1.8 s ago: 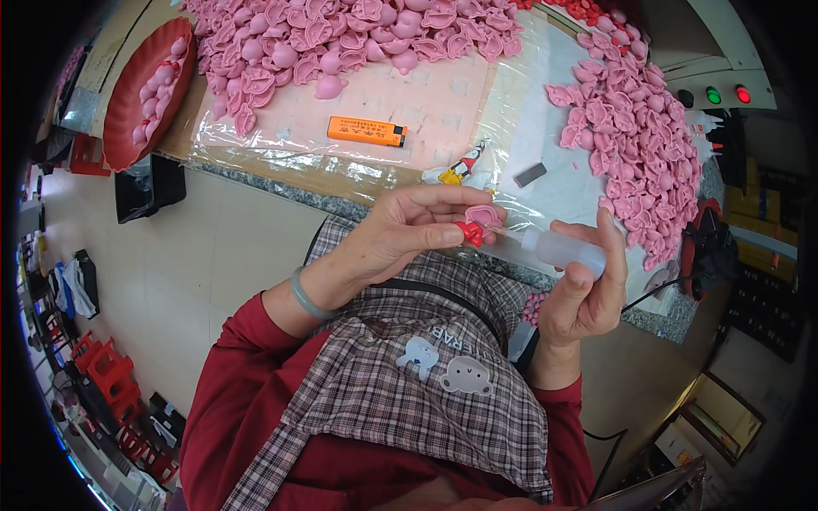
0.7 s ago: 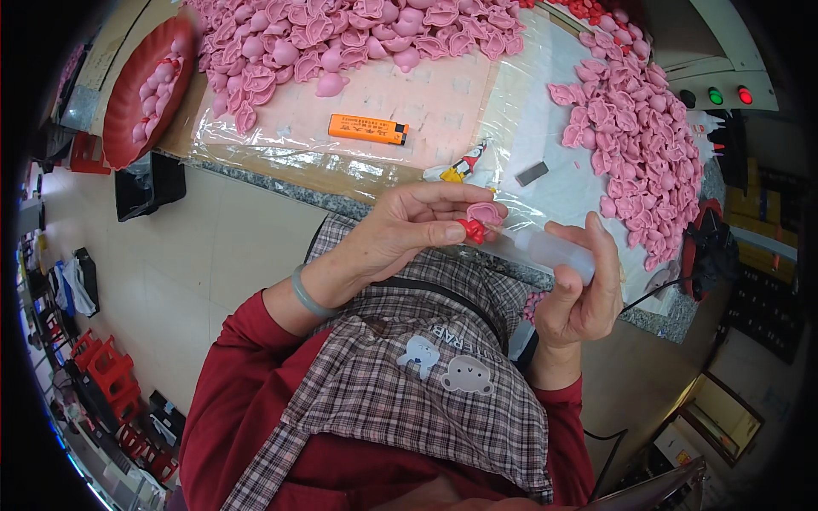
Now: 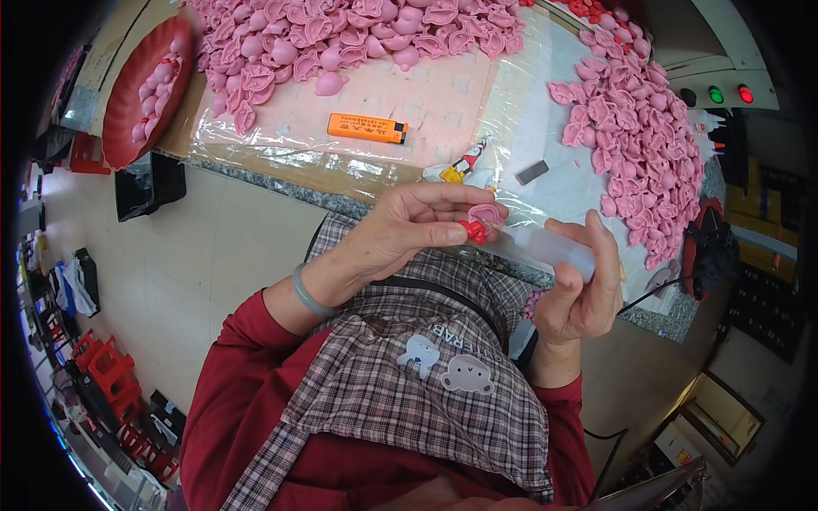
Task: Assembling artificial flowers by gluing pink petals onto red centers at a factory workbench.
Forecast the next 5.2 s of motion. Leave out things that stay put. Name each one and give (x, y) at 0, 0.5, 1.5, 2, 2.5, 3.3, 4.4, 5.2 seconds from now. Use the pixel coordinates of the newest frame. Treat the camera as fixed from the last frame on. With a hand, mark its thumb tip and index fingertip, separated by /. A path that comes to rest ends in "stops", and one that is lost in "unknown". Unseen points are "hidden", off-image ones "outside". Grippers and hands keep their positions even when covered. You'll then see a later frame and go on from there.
pink plastic shell with red base: (481, 222) (479, 222) (480, 224) (480, 224) (479, 223) (478, 220) (473, 208) (471, 203)
left hand: (467, 231)/(492, 196) (466, 230)/(491, 194) (466, 231)/(494, 197) (467, 231)/(494, 199) (465, 232)/(493, 198) (462, 231)/(489, 193) (460, 225)/(479, 180) (457, 218)/(476, 175)
right hand: (552, 268)/(592, 210) (565, 267)/(594, 209) (565, 261)/(592, 207) (574, 258)/(599, 206) (571, 258)/(598, 206) (574, 264)/(605, 214) (571, 269)/(598, 212) (576, 263)/(605, 209)

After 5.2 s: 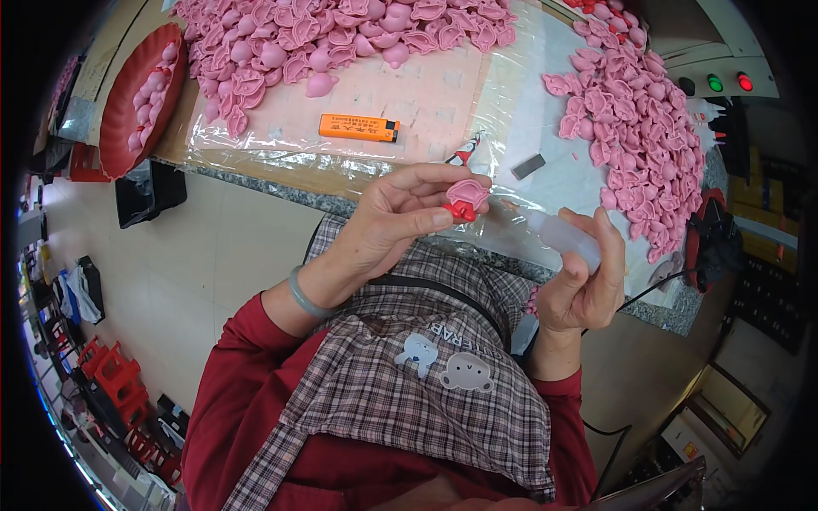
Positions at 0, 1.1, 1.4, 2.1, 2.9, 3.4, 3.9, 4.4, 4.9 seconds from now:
translucent glue bottle: (564, 238) (559, 237) (555, 235) (557, 234) (560, 232) (550, 236) (559, 213) (558, 216) (556, 219)
left hand: (451, 215)/(469, 171) (448, 208)/(466, 165) (450, 211)/(468, 168) (453, 211)/(474, 170) (450, 206)/(472, 171) (450, 208)/(471, 172) (449, 211)/(475, 176) (443, 202)/(466, 167) (441, 199)/(462, 159)
right hand: (573, 259)/(603, 203) (565, 254)/(593, 204) (557, 251)/(590, 204) (560, 247)/(595, 200) (581, 245)/(589, 193) (560, 251)/(583, 197) (591, 217)/(585, 174) (592, 214)/(581, 178) (588, 221)/(583, 183)

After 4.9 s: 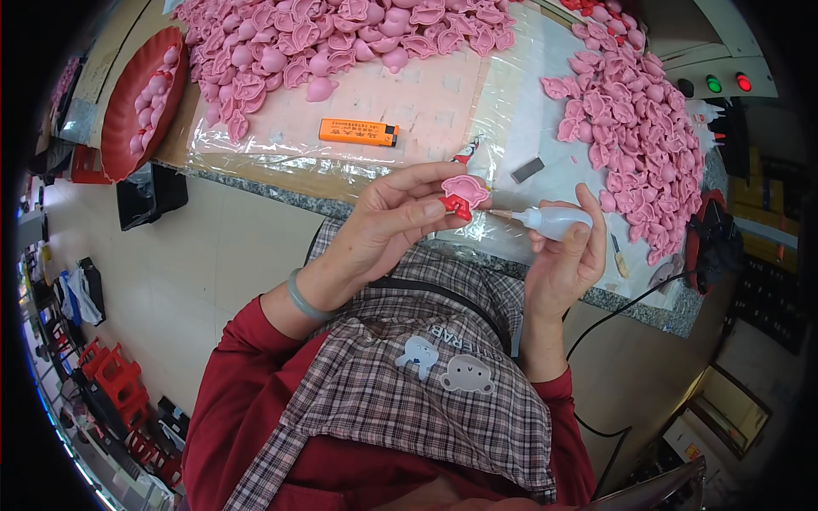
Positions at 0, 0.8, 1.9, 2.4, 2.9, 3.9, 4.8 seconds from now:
pink plastic shell with red base: (463, 197) (462, 196) (460, 198) (459, 196) (460, 197) (453, 207) (454, 226)
left hand: (439, 203)/(460, 163) (440, 204)/(460, 164) (438, 202)/(458, 169) (436, 201)/(457, 166) (437, 201)/(458, 166) (426, 193)/(459, 180) (438, 198)/(466, 204)

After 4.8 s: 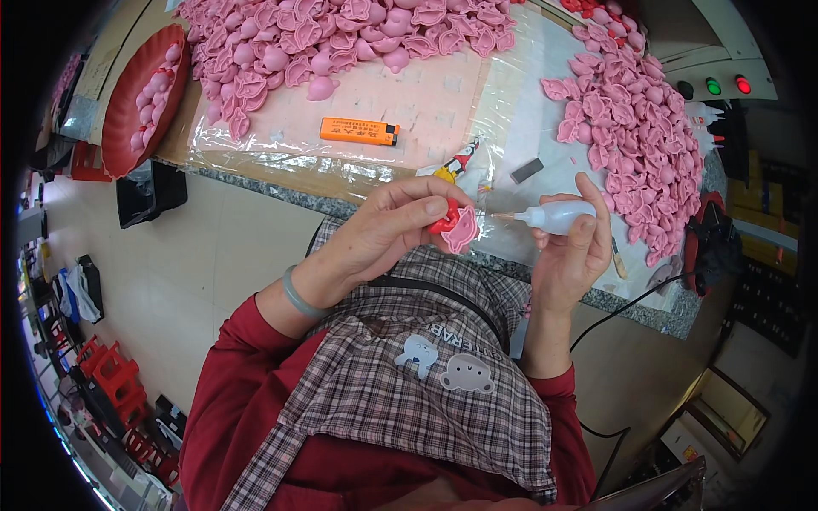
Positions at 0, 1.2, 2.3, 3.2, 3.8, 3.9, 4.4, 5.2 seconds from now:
translucent glue bottle: (559, 217) (528, 119) stops
pink plastic shell with red base: (454, 225) (451, 231) (478, 233) (483, 247) (474, 236) (472, 228) (473, 217) (478, 208)
pink domed plastic half shell: hidden hidden (555, 220) (494, 241) (488, 235) (487, 228) (488, 217) (490, 205)
left hand: (438, 197)/(466, 203) (435, 215)/(464, 209) (462, 231)/(487, 208) (471, 255)/(487, 218) (462, 229)/(479, 210) (458, 220)/(480, 207) (455, 205)/(479, 196) (461, 197)/(484, 184)
right hand: (594, 214)/(579, 176) (517, 132)/(536, 104) (563, 234)/(564, 204) (501, 252)/(504, 230) (513, 241)/(497, 213) (515, 237)/(496, 208) (515, 234)/(495, 200) (490, 218)/(499, 184)

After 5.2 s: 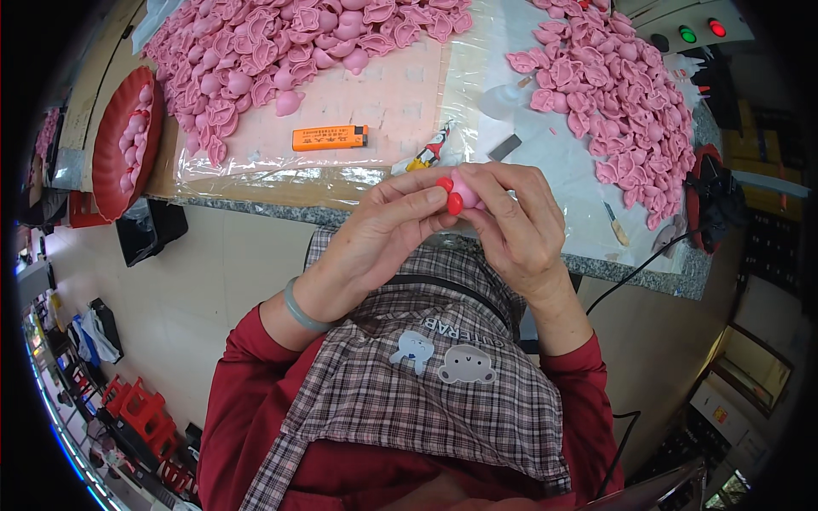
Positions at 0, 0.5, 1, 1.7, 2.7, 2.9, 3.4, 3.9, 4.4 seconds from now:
pink plastic shell with red base: (455, 195) (462, 201) (473, 205) (480, 209) (467, 220) (457, 213) (446, 216) (449, 216) (460, 216)
pink domed plastic half shell: (467, 190) (469, 189) (471, 190) (472, 199) (462, 208) (457, 204) (451, 217) (452, 219) (461, 221)
left hand: (435, 187)/(459, 170) (450, 207)/(457, 172) (459, 213)/(460, 179) (453, 216)/(459, 196) (449, 225)/(448, 211) (440, 217)/(433, 205) (428, 217)/(427, 208) (432, 215)/(427, 208) (446, 226)/(456, 194)
right hand: (470, 203)/(470, 168) (473, 201)/(476, 171) (478, 202)/(482, 179) (467, 223)/(482, 187) (456, 233)/(469, 201) (454, 235)/(471, 199) (444, 242)/(464, 208) (448, 239)/(468, 209) (456, 235)/(474, 208)

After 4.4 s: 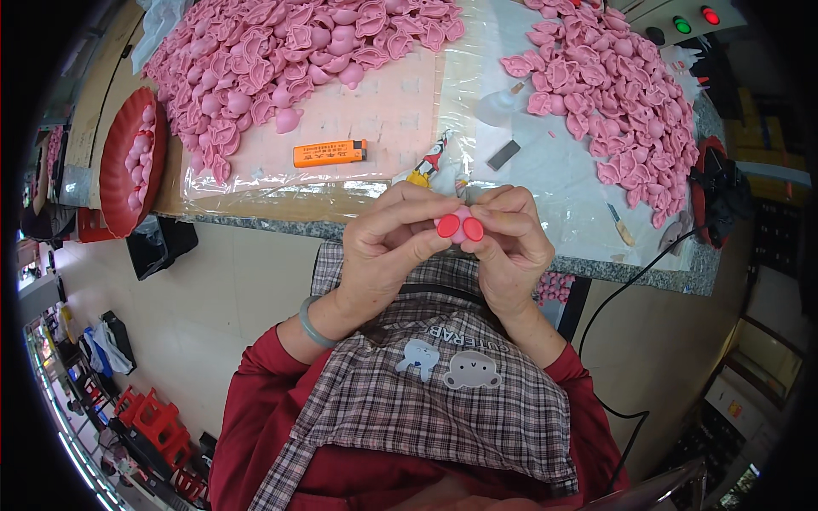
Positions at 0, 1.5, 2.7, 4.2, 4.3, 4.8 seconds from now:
pink plastic shell with red base: (460, 226) (433, 215) (410, 207) (415, 206) (408, 203) (406, 199)
pink domed plastic half shell: (461, 231) (447, 220) (425, 212) (419, 208) stops
white cloth with cartoon print: (426, 167) (426, 167) (426, 167) (440, 181) (433, 177) (437, 156)
left hand: (446, 236)/(455, 205) (423, 232)/(430, 197) (405, 228)/(409, 186) (409, 223)/(402, 180) (406, 220)/(400, 181) (403, 215)/(400, 175)
right hand: (457, 245)/(473, 217) (446, 236)/(467, 221) (434, 232)/(446, 206) (437, 181)/(445, 174) (432, 179)/(443, 174) (442, 161)/(447, 153)

